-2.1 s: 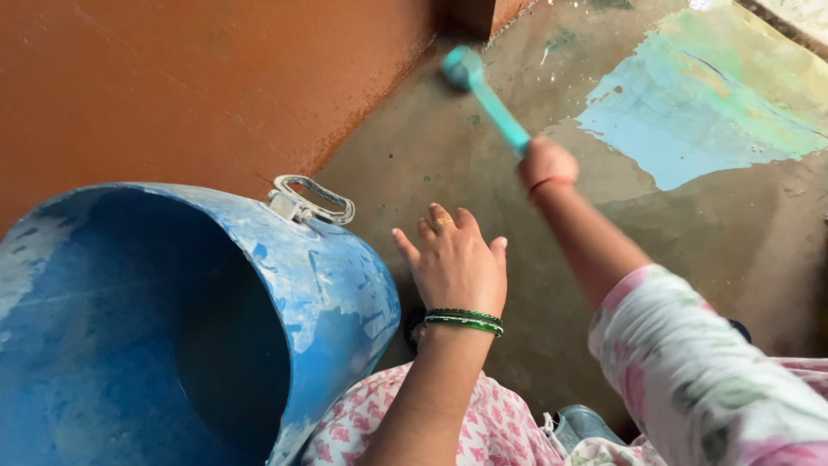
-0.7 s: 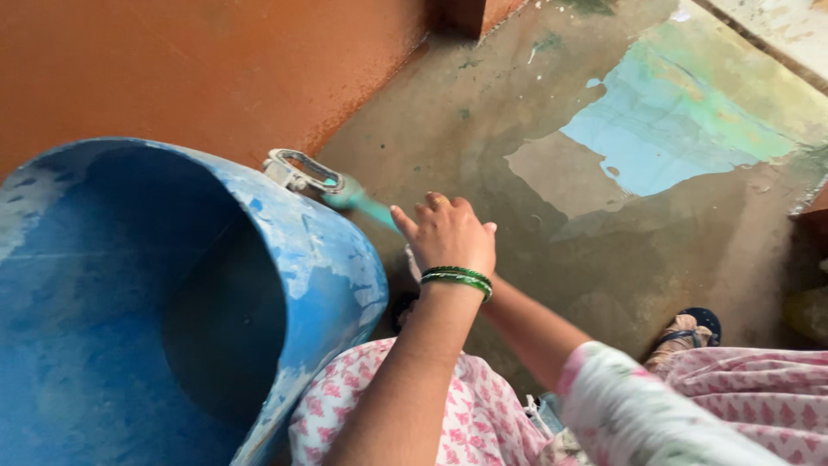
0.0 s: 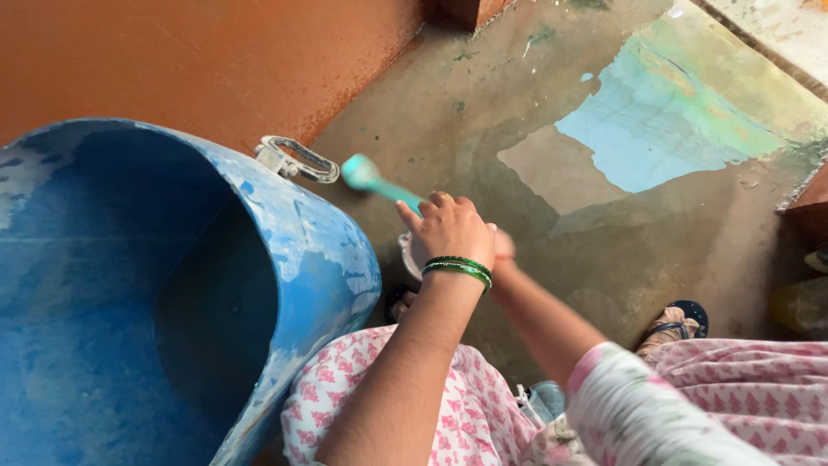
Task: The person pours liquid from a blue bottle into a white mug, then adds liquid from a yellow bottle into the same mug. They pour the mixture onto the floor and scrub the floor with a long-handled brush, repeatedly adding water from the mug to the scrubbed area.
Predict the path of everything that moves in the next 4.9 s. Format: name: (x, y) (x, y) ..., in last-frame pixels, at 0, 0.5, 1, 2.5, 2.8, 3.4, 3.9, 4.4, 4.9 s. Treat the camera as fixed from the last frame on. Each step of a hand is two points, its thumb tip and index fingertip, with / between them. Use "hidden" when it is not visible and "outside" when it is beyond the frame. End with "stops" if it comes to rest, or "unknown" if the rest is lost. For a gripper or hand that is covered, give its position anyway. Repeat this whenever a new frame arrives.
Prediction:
turquoise long-handled scrub brush: (408, 199) (387, 206) (411, 208) (382, 141) (452, 77) (478, 122) (537, 129) (486, 169) (478, 201)
left hand: (490, 227)/(456, 208) (493, 221)/(458, 202) (493, 215)/(454, 192) (451, 200)/(415, 181) (458, 202)/(421, 181) (474, 213)/(437, 194) (478, 216)/(441, 173) (474, 212)/(433, 175) (473, 218)/(434, 186)
right hand: (461, 238)/(465, 237) (434, 253)/(442, 256) (451, 235)/(452, 233) (416, 153)/(435, 144) (478, 104)/(501, 109) (491, 159)/(512, 172) (541, 155)/(558, 183) (511, 200)/(530, 222) (504, 237)/(526, 253)

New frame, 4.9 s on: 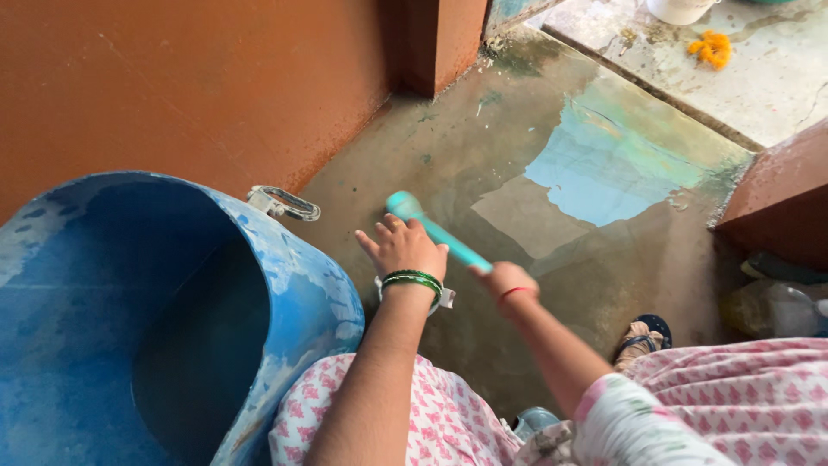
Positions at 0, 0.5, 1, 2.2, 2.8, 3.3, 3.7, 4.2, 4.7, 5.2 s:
turquoise long-handled scrub brush: (448, 242) (474, 268) (555, 267) (560, 239) (534, 213) (549, 189) (398, 220) (427, 233) (577, 252) (621, 273)
left hand: (443, 251)/(408, 227) (439, 255)/(408, 236) (442, 256)/(411, 240) (450, 257)/(421, 245) (451, 254)/(421, 240) (450, 246)/(418, 229) (450, 247)/(421, 232) (451, 251)/(419, 235) (442, 256)/(414, 243) (439, 257)/(410, 245)
right hand: (473, 271)/(494, 285) (496, 308)/(514, 314) (557, 310)/(568, 328) (558, 280)/(567, 289) (532, 255)/(539, 266) (536, 222)/(549, 233) (442, 257)/(444, 257) (453, 274)/(468, 275) (565, 295)/(576, 309) (606, 311)/(622, 329)

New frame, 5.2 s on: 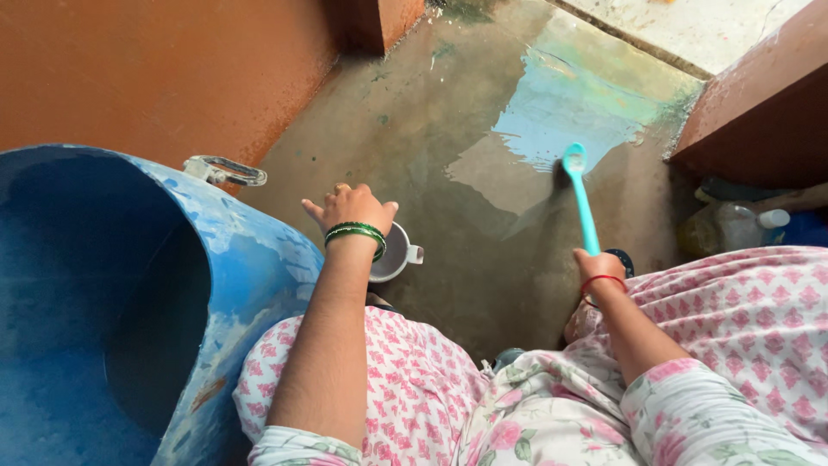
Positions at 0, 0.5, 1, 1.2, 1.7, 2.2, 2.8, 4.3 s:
turquoise long-handled scrub brush: (583, 208) (579, 211) (441, 204) (551, 165) (450, 161) (371, 172) (337, 196) (562, 187)
right hand: (570, 247)/(587, 263) (571, 252)/(583, 269) (470, 244)/(489, 246) (535, 202)/(546, 215) (471, 204)/(486, 208) (412, 207)/(423, 204) (396, 216)/(402, 217) (552, 228)/(559, 242)

